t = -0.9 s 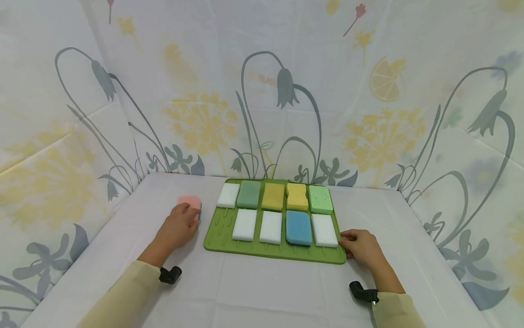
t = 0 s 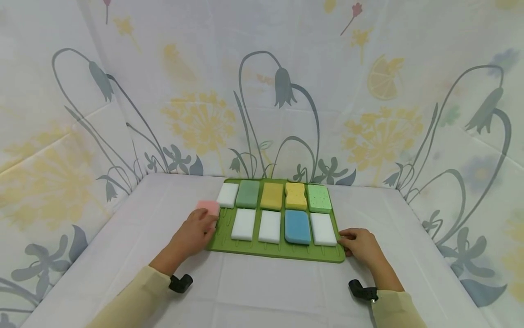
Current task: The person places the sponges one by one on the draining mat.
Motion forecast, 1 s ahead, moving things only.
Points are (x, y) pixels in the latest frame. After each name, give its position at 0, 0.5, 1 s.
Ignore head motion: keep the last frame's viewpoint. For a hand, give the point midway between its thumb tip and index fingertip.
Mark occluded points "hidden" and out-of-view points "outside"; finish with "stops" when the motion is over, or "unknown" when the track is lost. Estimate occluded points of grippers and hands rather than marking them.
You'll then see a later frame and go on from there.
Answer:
pink sponge: (207, 210) (217, 211) (222, 212)
left hand: (218, 223) (227, 225) (231, 227)

